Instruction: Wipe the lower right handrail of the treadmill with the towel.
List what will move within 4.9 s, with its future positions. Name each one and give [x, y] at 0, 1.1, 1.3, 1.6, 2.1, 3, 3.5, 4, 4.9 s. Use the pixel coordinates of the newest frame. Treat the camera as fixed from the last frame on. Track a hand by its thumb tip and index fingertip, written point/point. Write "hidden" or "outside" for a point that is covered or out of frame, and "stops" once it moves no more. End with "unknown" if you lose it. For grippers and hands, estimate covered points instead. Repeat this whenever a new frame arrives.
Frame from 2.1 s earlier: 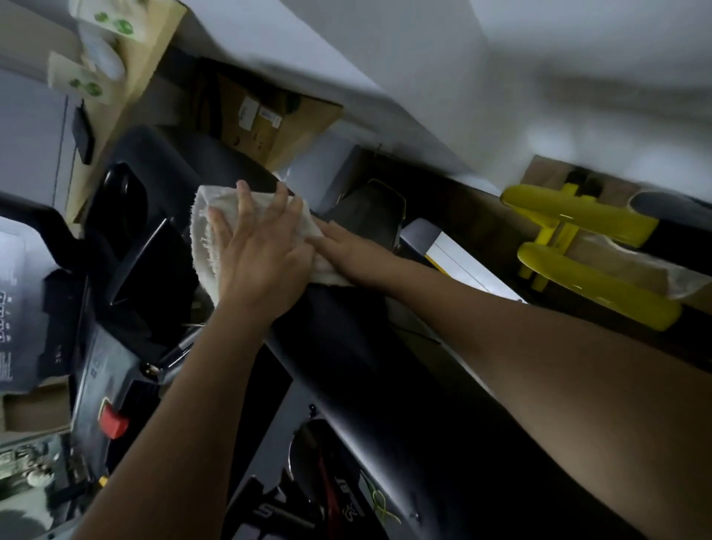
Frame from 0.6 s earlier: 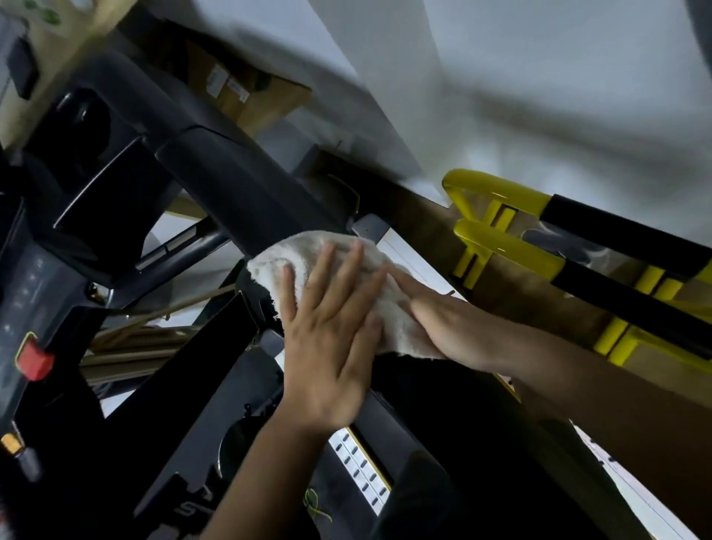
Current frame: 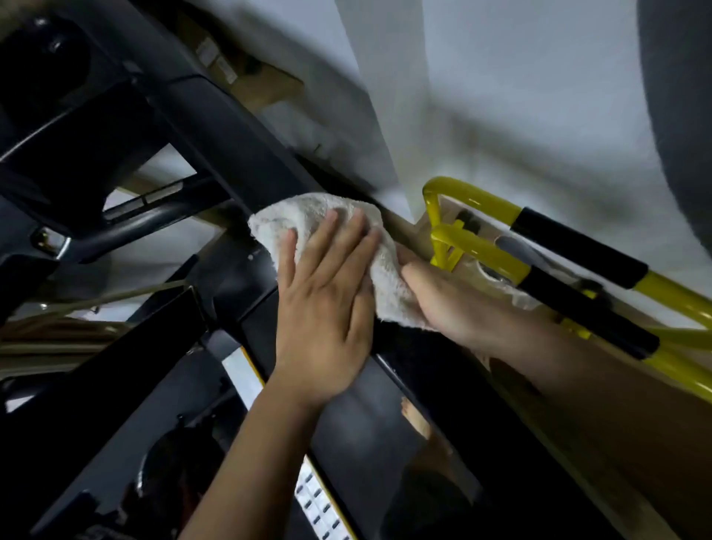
white towel: [339, 251] [321, 266] [314, 270] [304, 257] [284, 279] [340, 263] [374, 273] [394, 273] [421, 345]
left hand: [366, 274]/[375, 229] [368, 308]/[319, 291] [352, 316]/[328, 294] [360, 323]/[346, 285] [330, 299]/[276, 266] [356, 275]/[326, 219] [382, 284]/[359, 227] [423, 279]/[415, 263] [453, 386]/[419, 326]
right hand: [388, 261]/[357, 257] [329, 303]/[313, 278] [323, 317]/[329, 289] [341, 333]/[328, 304] [312, 293]/[266, 264] [373, 278]/[362, 258] [391, 312]/[403, 270] [427, 311]/[409, 290] [459, 354]/[438, 327]

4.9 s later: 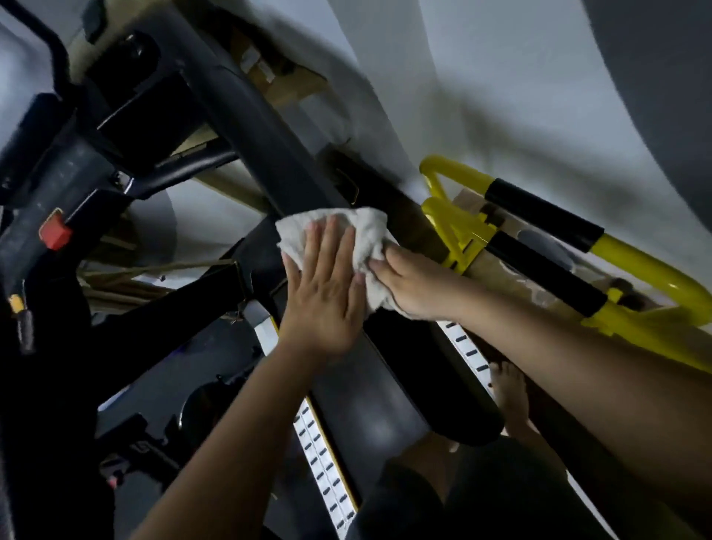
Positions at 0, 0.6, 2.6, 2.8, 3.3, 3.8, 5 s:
white towel: [345, 251] [320, 240] [342, 257] [324, 274] [359, 294] [342, 264] [327, 275]
left hand: [359, 275]/[345, 237] [326, 266]/[311, 236] [383, 310]/[398, 295] [336, 293]/[363, 273] [369, 303]/[321, 284] [358, 269]/[302, 244] [345, 294]/[336, 282]
right hand: [372, 258]/[370, 248] [334, 247]/[342, 218] [340, 314]/[338, 287] [319, 306]/[309, 283] [382, 315]/[370, 265] [375, 277]/[384, 250] [365, 331]/[360, 255]

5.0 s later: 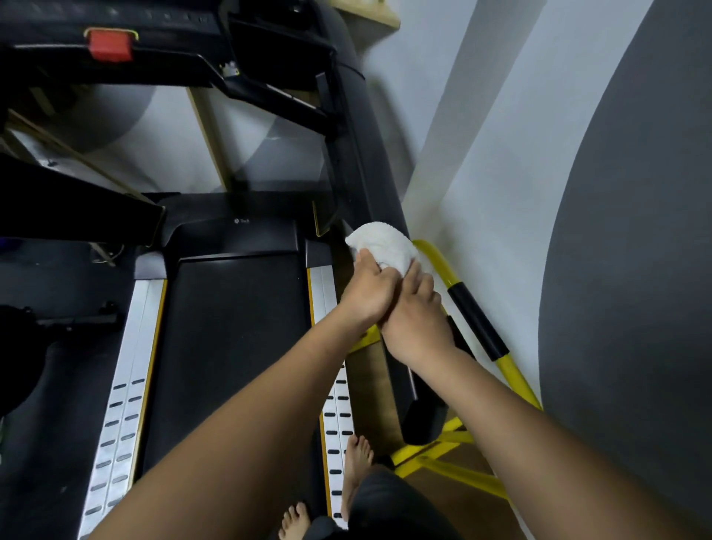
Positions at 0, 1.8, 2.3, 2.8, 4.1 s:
white towel: [384, 254] [415, 329] [408, 371] [399, 354] [416, 412]
left hand: [393, 274]/[382, 264] [470, 378]/[455, 336] [434, 429]/[396, 362] [389, 344]/[391, 340] [398, 418]/[424, 427]

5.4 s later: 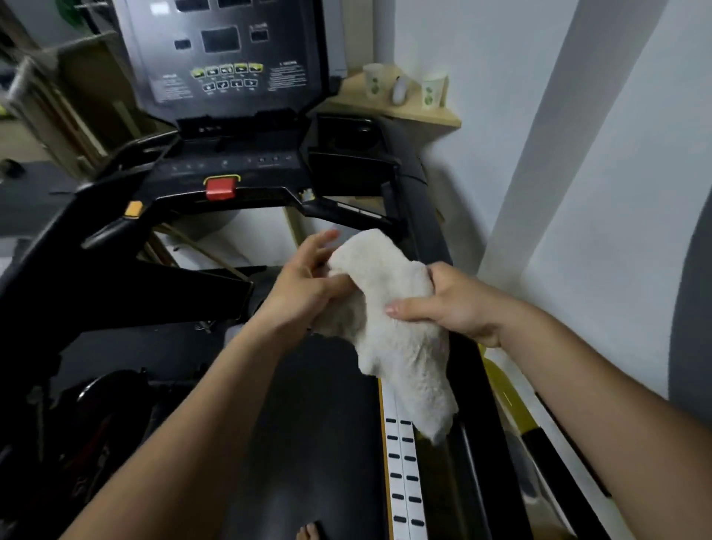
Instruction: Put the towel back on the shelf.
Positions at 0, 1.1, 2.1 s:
white towel: [389, 317] [227, 9] outside
left hand: [361, 278]/[345, 238] outside outside
right hand: [378, 314]/[380, 297] outside outside

